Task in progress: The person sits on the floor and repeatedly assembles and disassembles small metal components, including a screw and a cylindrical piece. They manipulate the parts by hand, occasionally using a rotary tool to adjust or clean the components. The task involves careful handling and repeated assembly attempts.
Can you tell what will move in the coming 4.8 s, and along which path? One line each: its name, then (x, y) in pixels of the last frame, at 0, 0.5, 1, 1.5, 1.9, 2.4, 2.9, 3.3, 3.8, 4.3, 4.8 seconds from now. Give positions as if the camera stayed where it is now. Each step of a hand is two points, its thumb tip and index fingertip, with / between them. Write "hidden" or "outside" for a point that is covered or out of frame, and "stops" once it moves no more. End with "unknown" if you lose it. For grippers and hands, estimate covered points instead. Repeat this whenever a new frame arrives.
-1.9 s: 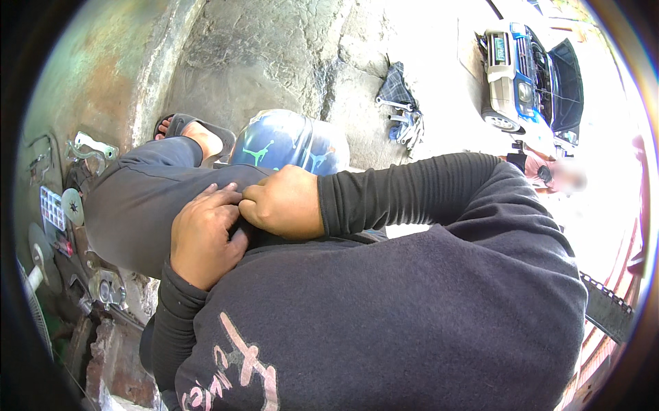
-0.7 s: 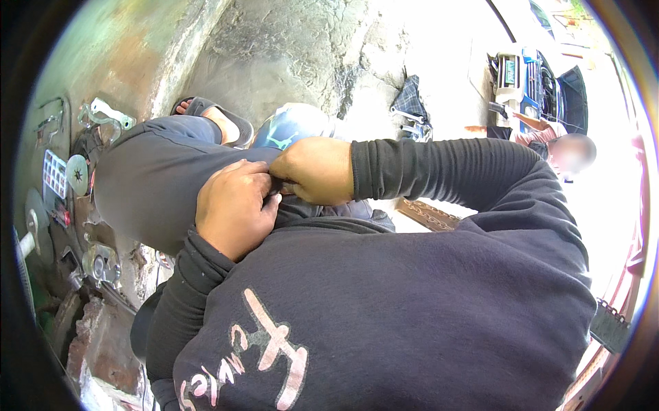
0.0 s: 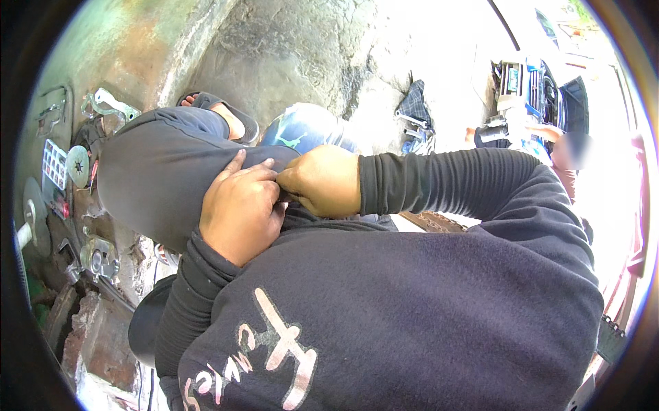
small sanding drum bit on a metal shaft: hidden hidden hidden hidden hidden hidden hidden (216, 271) (161, 394) (174, 386) (163, 359)
left hand: (277, 204)/(274, 198) (274, 205)/(275, 197) (250, 208)/(259, 198) (250, 210)/(261, 199) (248, 214)/(259, 200) (248, 214)/(259, 200) (271, 205)/(266, 188) (213, 291)/(203, 294) (168, 401)/(180, 389) (181, 382)/(175, 388) (172, 356)/(165, 362)
right hand: (300, 198)/(299, 191) (302, 200)/(298, 191) (301, 208)/(299, 197) (302, 209)/(298, 200) (296, 213)/(293, 200) (293, 209)/(289, 198) (305, 192)/(303, 179) (235, 286)/(196, 266) (179, 398)/(144, 399) (180, 384)/(160, 392) (168, 361)/(152, 363)

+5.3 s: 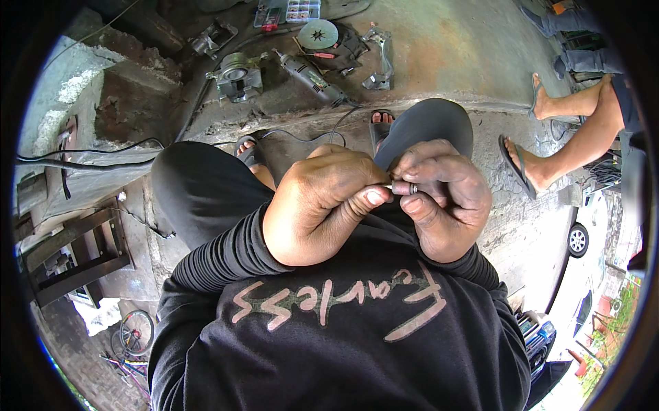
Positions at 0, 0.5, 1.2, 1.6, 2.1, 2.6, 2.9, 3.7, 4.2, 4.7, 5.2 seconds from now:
small sanding drum bit on a metal shaft: (399, 188) (404, 191) (446, 232) hidden hidden hidden hidden hidden hidden hidden hidden
left hand: (389, 200)/(384, 192) (400, 209)/(388, 206) (431, 230)/(430, 219) (429, 236)/(433, 231) (422, 239)/(426, 236) (423, 240)/(427, 236) (423, 252)/(422, 239) (420, 251)/(418, 241) (417, 248)/(423, 238) (416, 247)/(420, 239) (412, 247)/(420, 237)
right hand: (399, 202)/(408, 173) (406, 203)/(407, 176) (452, 238)/(456, 233) (444, 263)/(441, 257) (428, 267)/(431, 265) (431, 263)/(435, 260) (429, 264)/(428, 262) (417, 269)/(418, 261) (417, 269)/(417, 261) (411, 267)/(414, 262) (407, 266)/(411, 259)

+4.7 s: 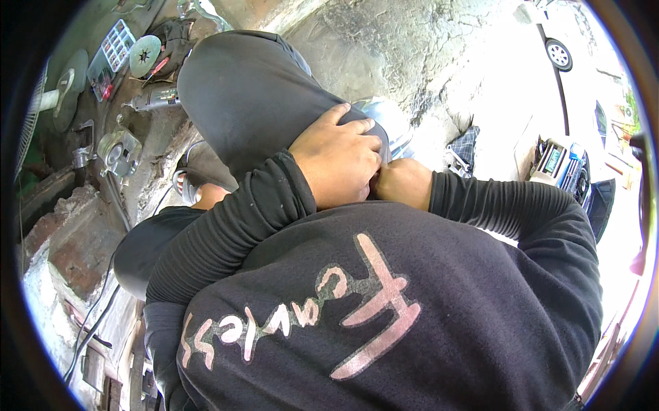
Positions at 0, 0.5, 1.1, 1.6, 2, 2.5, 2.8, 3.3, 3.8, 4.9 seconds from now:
small sanding drum bit on a metal shaft: hidden hidden hidden hidden (394, 139) (169, 243) (179, 253) (181, 257) (173, 252) (149, 178)
left hand: (363, 180)/(364, 167) (359, 183)/(364, 163) (362, 184)/(368, 166) (357, 184)/(363, 167) (386, 162)/(383, 131) (179, 250)/(186, 252) (182, 274)/(182, 273) (186, 271)/(171, 279) (180, 265)/(161, 272) (138, 174)/(145, 168)
right hand: (378, 198)/(381, 188) (373, 199)/(375, 187) (380, 201)/(382, 189) (368, 198)/(372, 191) (402, 151)/(405, 135) (199, 282)/(136, 251) (203, 263)/(161, 238) (196, 261)/(169, 237) (190, 253)/(163, 232) (163, 190)/(150, 167)

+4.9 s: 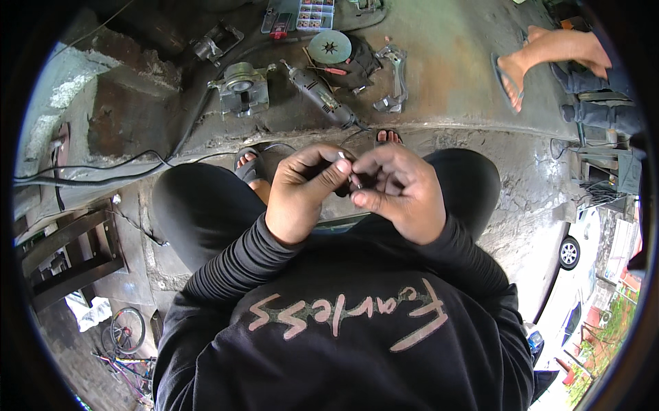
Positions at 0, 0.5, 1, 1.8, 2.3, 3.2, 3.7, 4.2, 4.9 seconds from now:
small sanding drum bit on a metal shaft: (350, 175) (304, 134) (291, 133) (400, 335) (409, 350) (399, 334) (399, 326) (402, 328) (398, 321)
small red-handled screwdriver: (332, 70) (332, 71) (324, 66) (412, 334) (417, 350) (405, 340) (405, 334) (408, 338) (410, 326)
left hand: (345, 162)/(350, 164) (301, 133)/(311, 133) (284, 123)/(302, 120) (401, 323)/(408, 307) (413, 347)/(412, 327) (406, 319)/(408, 309) (405, 310)/(410, 301) (414, 316)/(412, 301) (401, 303)/(401, 285)
right hand: (357, 196)/(360, 170) (346, 76)/(350, 71) (337, 74)/(328, 70) (390, 337)/(446, 294) (396, 338)/(447, 313) (384, 333)/(433, 306) (378, 324)/(435, 304) (378, 330)/(436, 304) (370, 329)/(443, 288)

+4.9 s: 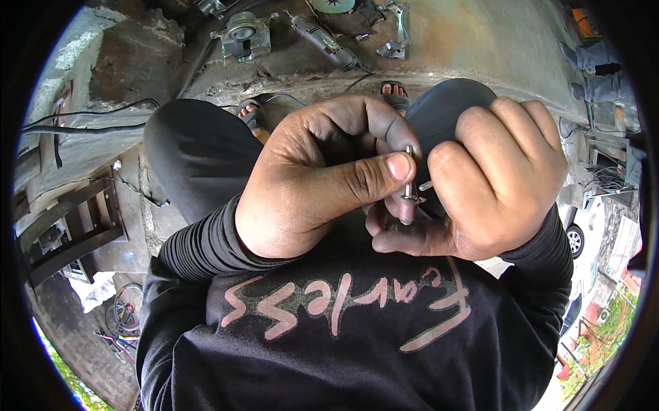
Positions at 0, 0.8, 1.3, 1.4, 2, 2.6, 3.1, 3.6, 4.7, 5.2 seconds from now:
small sanding drum bit on a metal shaft: (408, 199) (407, 203) (409, 206) (410, 206) (408, 203) (395, 169) (440, 203) (452, 204) (449, 217) (460, 218)
small red-handled screwdriver: (425, 186) (416, 209) (418, 214) (418, 214) (418, 211) (458, 235) (525, 256) (536, 267) (527, 265) (517, 278)
left hand: (409, 160)/(408, 150) (416, 175)/(410, 162) (423, 173)/(419, 161) (422, 171)/(420, 159) (414, 158)/(419, 163) (395, 128)/(399, 122) (427, 227)/(393, 178) (413, 265)/(412, 213) (456, 251)/(440, 252) (471, 258)/(425, 223)
right hand: (370, 226)/(461, 168) (377, 221)/(451, 182) (381, 226)/(454, 187) (382, 223)/(454, 186) (386, 215)/(448, 181) (409, 248)/(480, 184) (417, 251)/(470, 185) (433, 227)/(474, 190) (420, 245)/(478, 202) (398, 273)/(489, 219)

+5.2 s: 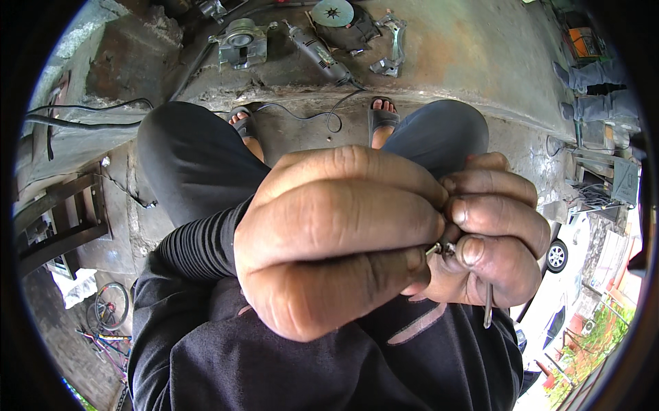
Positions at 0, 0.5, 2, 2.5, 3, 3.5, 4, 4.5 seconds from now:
small sanding drum bit on a metal shaft: (440, 249) (441, 232) (423, 234) (412, 159) (420, 126) (416, 124) (416, 118) (366, 83)
small red-handled screwdriver: (488, 302) (484, 299) (481, 271) (462, 194) (444, 150) (447, 146) (443, 131) (404, 108)
left hand: (447, 283)/(408, 254) (437, 271)/(412, 230) (419, 262)/(389, 224) (385, 161)/(388, 143) (402, 125)/(401, 118) (401, 128)/(404, 119) (403, 121)/(405, 112) (362, 95)/(367, 93)
right hand: (382, 294)/(465, 251) (423, 268)/(474, 243) (374, 231)/(423, 208) (420, 158)/(431, 145) (432, 136)/(431, 125) (424, 132)/(426, 121) (420, 123)/(423, 112) (371, 95)/(383, 64)

